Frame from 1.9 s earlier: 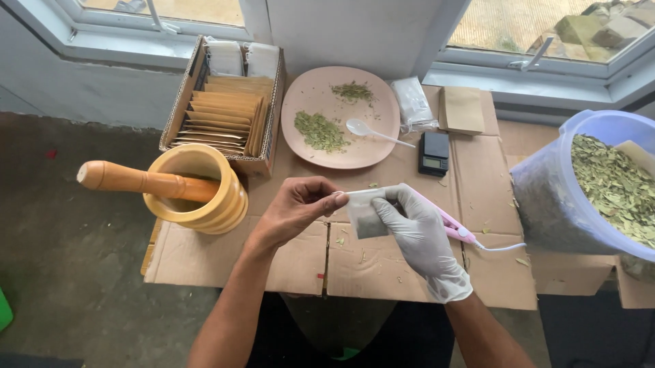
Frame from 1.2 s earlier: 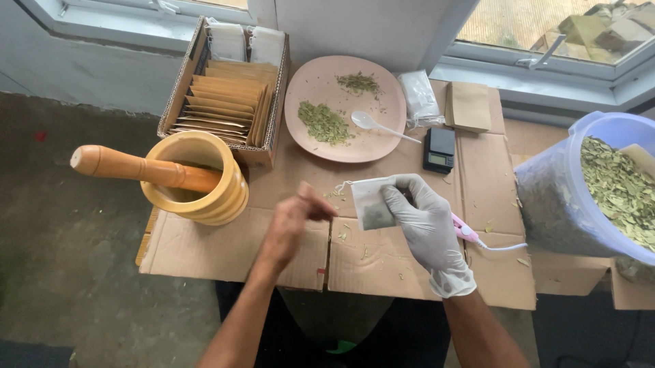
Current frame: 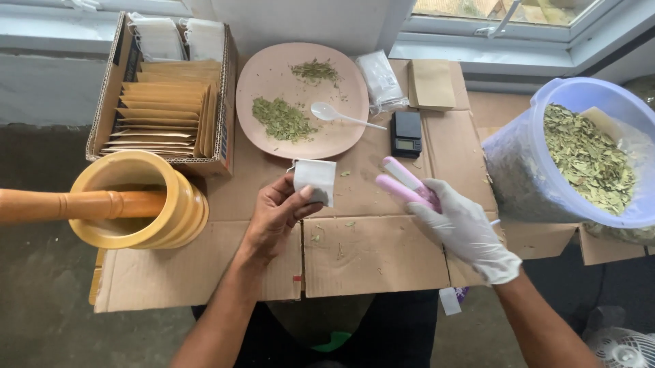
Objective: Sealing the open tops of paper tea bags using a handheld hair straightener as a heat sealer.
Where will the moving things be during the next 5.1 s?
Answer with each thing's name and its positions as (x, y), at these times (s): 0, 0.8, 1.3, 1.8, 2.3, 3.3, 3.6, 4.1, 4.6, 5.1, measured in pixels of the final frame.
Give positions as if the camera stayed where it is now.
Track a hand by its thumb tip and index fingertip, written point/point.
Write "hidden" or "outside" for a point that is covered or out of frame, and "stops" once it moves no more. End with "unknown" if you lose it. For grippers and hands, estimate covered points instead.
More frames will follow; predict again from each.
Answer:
white paper tea bag with herbs: (314, 182) (337, 199) (343, 206) (343, 207) (345, 210) (335, 203) (335, 206) (335, 207) (334, 206) (332, 202)
pink hair straightener: (420, 192) (377, 205) (375, 204) (374, 203) (374, 204) (363, 195) (363, 196) (363, 197) (363, 197) (358, 193)
left hand: (311, 189)/(312, 180) (333, 214)/(325, 165) (341, 219)/(333, 167) (341, 218)/(331, 165) (339, 220)/(327, 165) (333, 208)/(310, 155) (333, 209)/(308, 154) (334, 211)/(309, 155) (333, 211)/(308, 155) (329, 206)/(305, 152)
right hand: (408, 206)/(420, 184) (374, 219)/(376, 200) (374, 215)/(373, 202) (375, 212)/(373, 202) (374, 214)/(372, 203) (361, 204)/(361, 188) (361, 205)/(363, 189) (361, 206)/(363, 190) (361, 206)/(363, 190) (356, 204)/(356, 189)

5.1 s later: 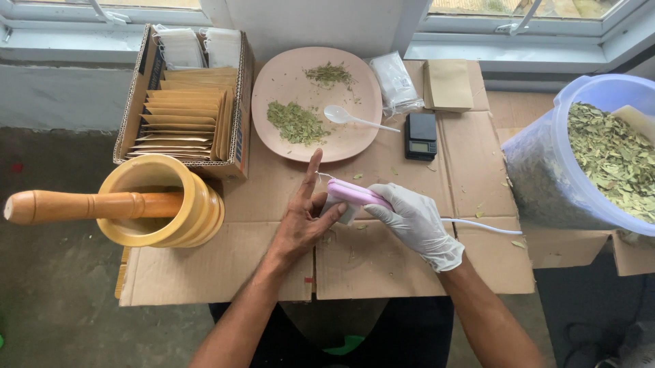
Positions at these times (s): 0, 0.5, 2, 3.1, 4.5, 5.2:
white paper tea bag with herbs: (343, 205) (342, 205) (343, 205) (342, 204) (330, 191) (330, 191)
pink hair straightener: (368, 197) (366, 194) (368, 192) (369, 195) (412, 198) (433, 205)
left hand: (340, 209)/(316, 156) (341, 207)/(315, 154) (342, 207)/(311, 153) (348, 201)/(343, 211) (333, 188)/(334, 191) (336, 189)/(338, 192)
right hand: (368, 207)/(368, 192) (368, 205)/(369, 190) (368, 202)/(369, 189) (368, 203)/(369, 189) (396, 214)/(406, 181) (455, 115)/(454, 83)

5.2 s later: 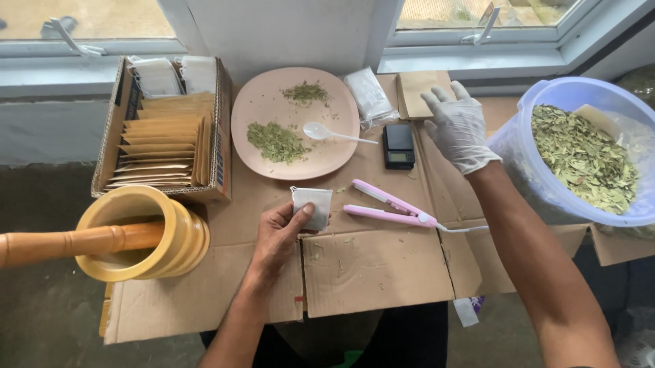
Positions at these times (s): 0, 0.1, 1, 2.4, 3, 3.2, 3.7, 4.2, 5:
white paper tea bag with herbs: (312, 208) (311, 208) (320, 214) (325, 218) (385, 186) (382, 203) (362, 199) (349, 220) (355, 227)
brown paper envelope: (422, 93) (422, 93) (427, 87) (324, 209) (312, 214) (313, 212) (323, 217) (325, 202) (342, 215)
left hand: (318, 204)/(321, 207) (315, 204)/(319, 207) (317, 219)/(325, 222) (336, 227)/(335, 230) (309, 230)/(299, 165) (304, 226)/(291, 156) (314, 228)/(321, 180) (327, 216)/(325, 164) (337, 211)/(351, 189)
right hand: (429, 123)/(425, 94) (428, 124)/(420, 99) (454, 78)/(444, 77) (331, 215)/(332, 210) (388, 175)/(385, 138) (391, 197)/(380, 176) (345, 201)/(334, 200) (346, 207)/(343, 201) (344, 214)/(350, 211)

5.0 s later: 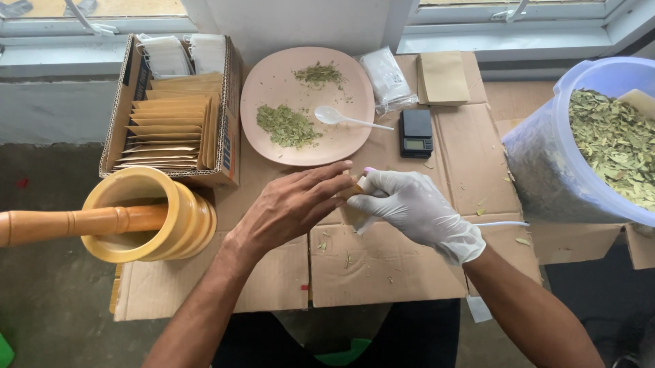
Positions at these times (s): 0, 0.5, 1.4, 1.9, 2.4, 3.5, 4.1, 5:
brown paper envelope: (351, 205) (355, 210) (352, 219) (344, 208) (342, 218) (344, 227) (348, 226) (337, 217)
left hand: (345, 200)/(361, 178) (337, 199)/(353, 191) (345, 210)/(358, 204) (343, 239)/(360, 155) (331, 240)/(361, 165) (335, 240)/(358, 184) (333, 232)/(366, 184) (345, 231)/(346, 190)
right hand: (353, 204)/(360, 201) (341, 208)/(352, 209) (342, 210)/(347, 212) (360, 199)/(357, 196) (347, 210)/(349, 204) (347, 223)/(352, 219) (353, 224)/(355, 215) (346, 214)/(341, 196)

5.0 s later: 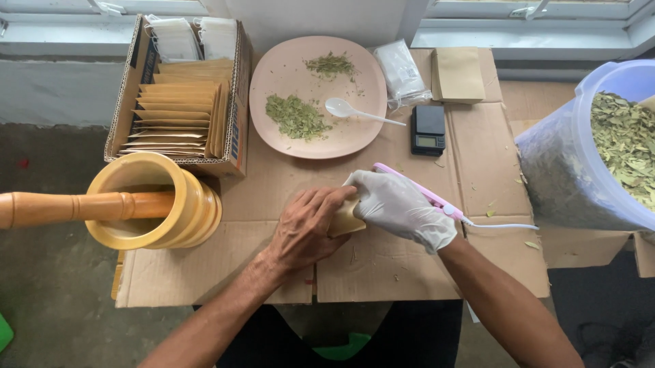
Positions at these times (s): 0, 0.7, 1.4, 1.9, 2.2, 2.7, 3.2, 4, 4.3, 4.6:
white paper tea bag with herbs: hidden (374, 191) (364, 179) (362, 175) (364, 182) (355, 184) (346, 184) (340, 180) (339, 184) (334, 190)
brown paper envelope: (344, 215) (332, 208) (331, 206) (333, 206) (328, 201) (328, 199) stops
left hand: (352, 228)/(356, 187) (340, 217)/(338, 176) (345, 220)/(331, 160) (344, 221)/(329, 161) (341, 215)/(322, 156) (338, 214)/(320, 156) (336, 211)/(321, 158) (335, 202)/(318, 156) (335, 202)/(322, 161) (333, 199)/(326, 164)
right hand: (352, 211)/(347, 193) (370, 169)/(369, 184) (354, 186)/(358, 171) (357, 188)/(378, 124) (358, 197)/(369, 144) (348, 195)/(347, 164) (344, 191)/(346, 170) (333, 183)/(334, 170) (339, 188)/(330, 181) (328, 212)/(324, 197)

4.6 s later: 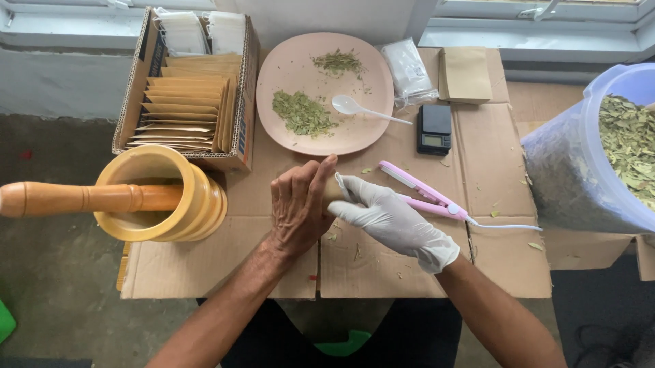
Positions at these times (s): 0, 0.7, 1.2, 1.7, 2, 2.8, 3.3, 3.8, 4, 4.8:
brown paper envelope: (330, 191) (332, 179) (329, 190) (334, 187) (333, 196) (337, 197) (338, 201) (339, 208) (335, 205) (331, 199)
left hand: (339, 194)/(333, 158) (347, 207)/(297, 143) (305, 181)/(314, 184) (327, 185)/(322, 201) (331, 198)/(323, 209) (311, 182)/(326, 204) (312, 176)/(335, 185) (313, 183)/(339, 184) (316, 192)/(336, 183) (312, 193)/(321, 185)
right hand: (334, 206)/(330, 191) (349, 188)/(345, 174) (358, 205)/(347, 187) (354, 202)/(343, 183) (350, 207)/(338, 187) (352, 212)/(340, 193) (339, 217)/(323, 192) (345, 226)/(332, 202) (338, 228)/(325, 201) (322, 227)/(309, 194)

